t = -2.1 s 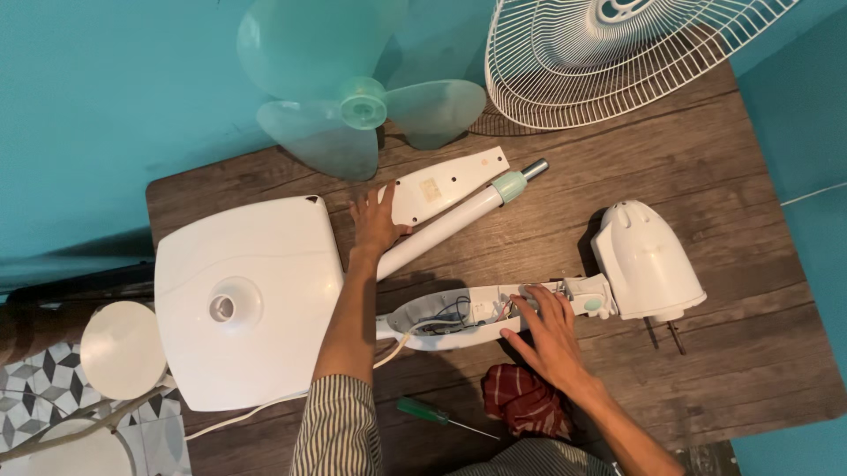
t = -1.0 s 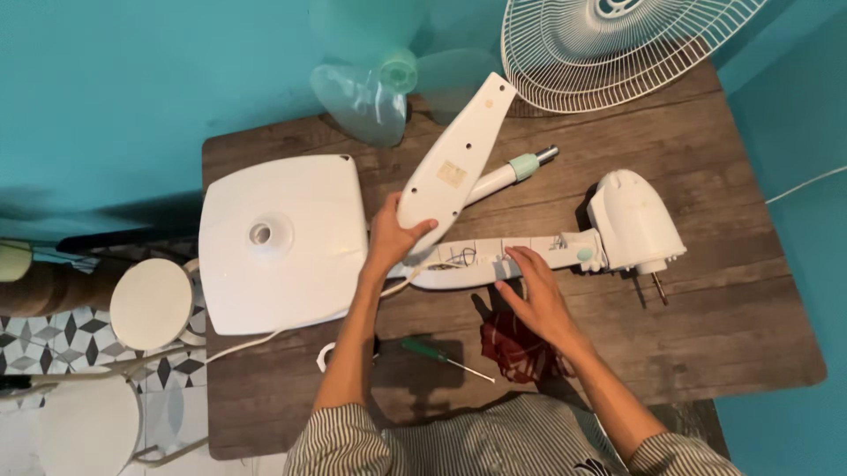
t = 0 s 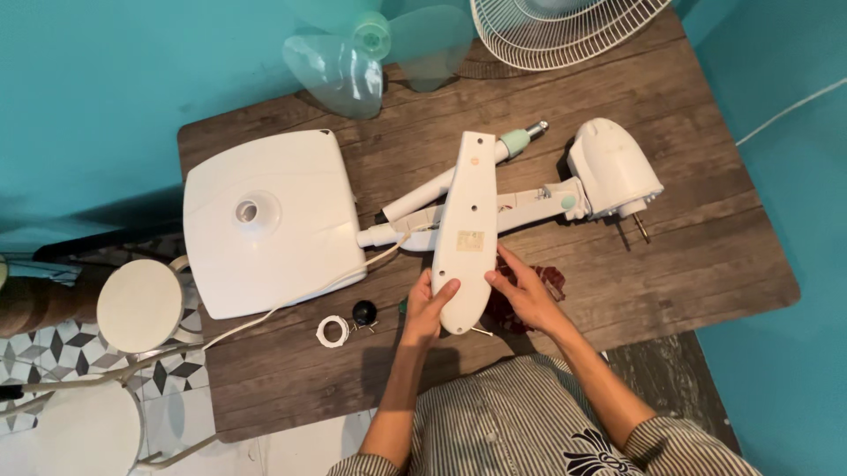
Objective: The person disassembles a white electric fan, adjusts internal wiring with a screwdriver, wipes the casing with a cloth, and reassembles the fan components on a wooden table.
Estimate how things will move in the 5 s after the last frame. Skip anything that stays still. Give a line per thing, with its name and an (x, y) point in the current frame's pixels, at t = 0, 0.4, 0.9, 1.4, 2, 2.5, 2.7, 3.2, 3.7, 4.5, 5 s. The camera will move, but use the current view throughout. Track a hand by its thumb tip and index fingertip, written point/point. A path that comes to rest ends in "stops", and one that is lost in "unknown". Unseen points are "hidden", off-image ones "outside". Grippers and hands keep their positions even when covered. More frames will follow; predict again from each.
white plastic cover panel: (470, 233) (456, 232) (446, 241) (455, 246) (461, 256) (454, 240) (460, 246) (449, 232) (453, 234) (449, 236) (452, 244)
dark red striped cloth: (523, 299) (511, 283) (510, 279) (477, 248) (474, 184) (464, 215) (477, 184) (448, 244) (452, 220) (455, 222) (467, 227)
left hand: (455, 282)/(452, 276) (446, 275)/(433, 280) (436, 284)/(430, 266) (440, 291)/(432, 260) (434, 296)/(436, 265) (418, 270)/(426, 251) (420, 271)/(433, 251) (398, 258)/(429, 249) (397, 261)/(428, 241) (428, 269)/(427, 244) (422, 268)/(436, 250)
right hand: (489, 275)/(494, 242) (488, 304)/(510, 256) (506, 301)/(522, 267) (470, 276)/(484, 224) (461, 201)/(483, 150) (442, 244)/(454, 193) (453, 203)/(469, 159) (433, 279)/(444, 221) (429, 243)/(446, 192) (444, 229)/(474, 175) (457, 228)/(483, 184)

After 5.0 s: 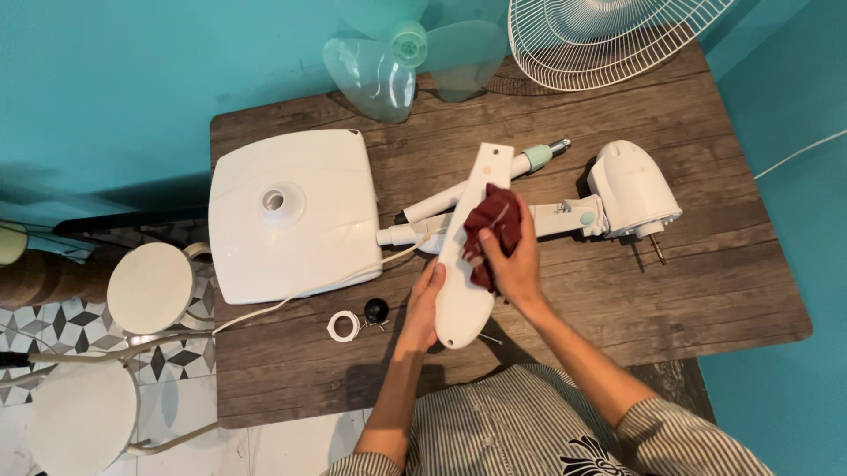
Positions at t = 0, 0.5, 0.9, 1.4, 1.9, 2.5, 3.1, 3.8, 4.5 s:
white plastic cover panel: (472, 249) (469, 244) (473, 250) (449, 221) (485, 262) (479, 251) (480, 246) (479, 234) (441, 231)
dark red striped cloth: (492, 231) (490, 246) (499, 231) (466, 276) (535, 186) (488, 244) (489, 249) (512, 245) (485, 265)
left hand: (441, 267)/(455, 253) (449, 269)/(445, 242) (453, 272)/(451, 248) (434, 255)/(428, 233) (470, 299)/(458, 272) (455, 289)/(442, 268) (461, 285)/(451, 258) (491, 297)/(490, 268) (423, 243)/(435, 241)
right hand: (482, 231)/(512, 193) (484, 241)/(509, 206) (493, 226)/(517, 194) (461, 280)/(490, 238) (531, 181)/(559, 150) (471, 264)/(477, 230) (480, 262)/(496, 224) (506, 232)/(513, 205) (477, 257)/(487, 236)

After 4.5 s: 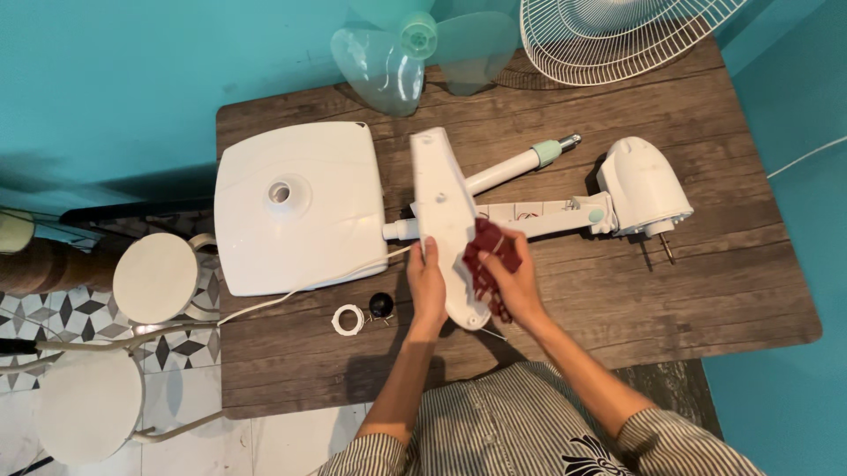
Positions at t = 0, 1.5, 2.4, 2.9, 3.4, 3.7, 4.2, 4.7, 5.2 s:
white plastic cover panel: (447, 227) (459, 229) (474, 268) (470, 267) (461, 254) (476, 244) (467, 260) (478, 248) (473, 242)
dark red striped cloth: (491, 263) (482, 265) (511, 231) (516, 218) (502, 240) (542, 188) (524, 226) (551, 198) (518, 222)
left hand: (428, 240)/(440, 238) (422, 236)/(446, 239) (448, 256)/(458, 251) (446, 260)/(451, 257) (455, 269)/(444, 248) (442, 281)/(443, 250) (452, 287)/(451, 255) (442, 286)/(442, 259) (458, 262)/(457, 244)
right hand: (483, 254)/(493, 234) (470, 306)/(455, 270) (490, 275)/(470, 252) (517, 230)/(512, 195) (505, 243)/(495, 210) (534, 205)/(541, 170) (483, 260)/(480, 228) (557, 200)/(564, 166) (517, 221)/(517, 188)

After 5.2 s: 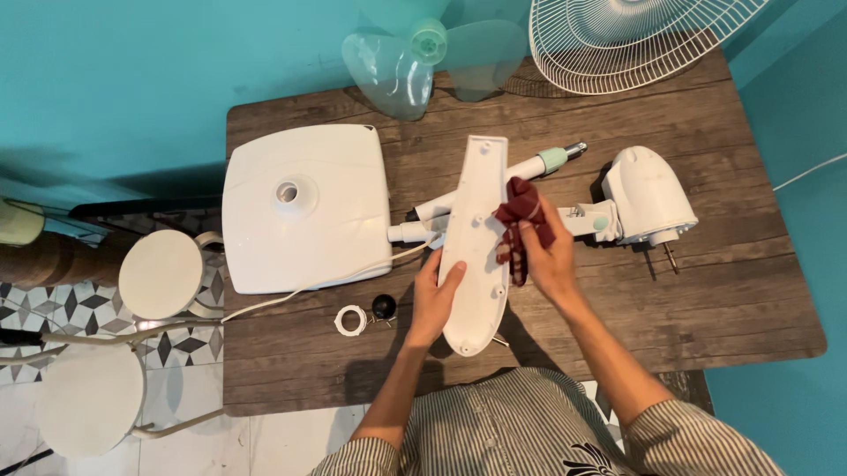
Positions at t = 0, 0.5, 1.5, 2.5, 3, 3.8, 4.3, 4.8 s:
white plastic cover panel: (478, 246) (442, 231) (470, 259) (437, 234) (458, 230) (447, 225) (475, 250) (459, 241)
dark red striped cloth: (523, 226) (494, 277) (490, 253) (472, 291) (470, 263) (478, 294) (513, 251) (500, 281)
left hand: (462, 265)/(461, 248) (425, 248)/(426, 235) (462, 273)/(488, 286) (418, 238)/(453, 242) (435, 242)/(472, 238) (418, 237)/(464, 227) (443, 258)/(461, 238) (432, 249)/(436, 223)
right hand: (522, 225)/(522, 193) (494, 268)/(491, 244) (487, 258)/(494, 220) (459, 323)/(450, 292) (473, 276)/(471, 241) (478, 313)/(474, 284) (513, 251)/(515, 218) (498, 278)/(504, 245)

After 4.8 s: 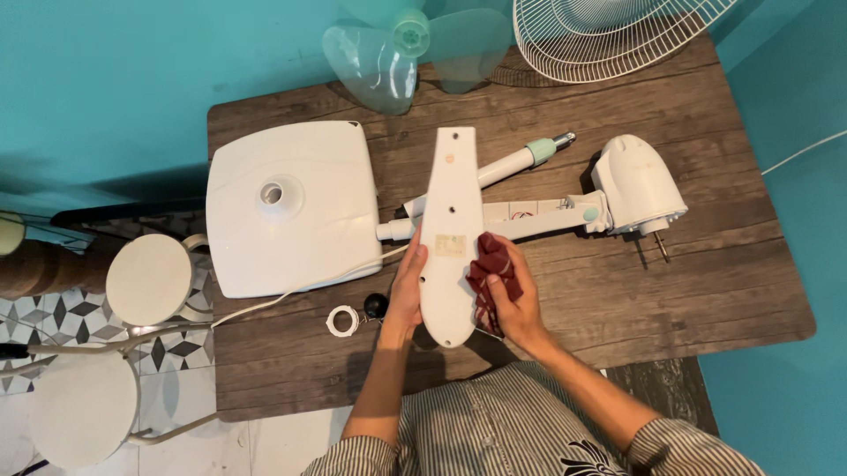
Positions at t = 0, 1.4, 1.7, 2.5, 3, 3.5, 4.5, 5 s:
white plastic cover panel: (451, 238) (464, 259) (442, 255) (448, 255) (466, 247) (463, 242) (490, 259) (480, 213)
dark red striped cloth: (492, 278) (481, 271) (526, 281) (554, 303) stops
left hand: (423, 247)/(428, 220) (457, 275)/(453, 255) (430, 264)/(428, 251) (434, 260)/(436, 253) (459, 261)/(457, 256) (473, 275)/(474, 268) (473, 301)/(470, 231) (489, 261)/(443, 209)
right hand: (491, 275)/(496, 241) (480, 278)/(477, 251) (510, 285)/(508, 258) (501, 304)/(518, 271) (463, 313)/(498, 250) (475, 307)/(498, 250) (525, 291)/(497, 235) (554, 211)/(554, 201)

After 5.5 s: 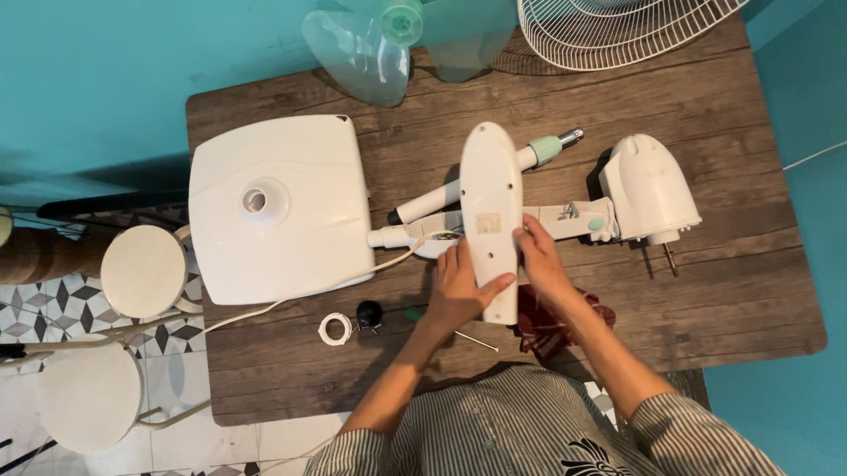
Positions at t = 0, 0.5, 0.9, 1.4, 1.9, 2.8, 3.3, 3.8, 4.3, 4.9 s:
white plastic cover panel: (491, 221) (489, 270) (468, 249) (463, 243) (464, 245) (480, 251) (486, 251) stops
white fan motor with neck housing: (572, 219) (572, 219) (570, 221) (565, 223) (567, 227) (578, 244) stops
left hand: (510, 282)/(467, 238) (471, 299)/(500, 228) (459, 284)/(458, 216) (461, 281)/(451, 214) (465, 285)/(454, 218) (476, 287)/(475, 223) (483, 286)/(481, 224) (484, 286)/(483, 221) (482, 286)/(483, 221) (475, 283)/(484, 220)
right hand: (517, 231)/(506, 219) (501, 249)/(487, 239) (567, 231)/(561, 178) (574, 248)/(571, 207) (569, 250)/(569, 210) (570, 260)/(574, 223) stops

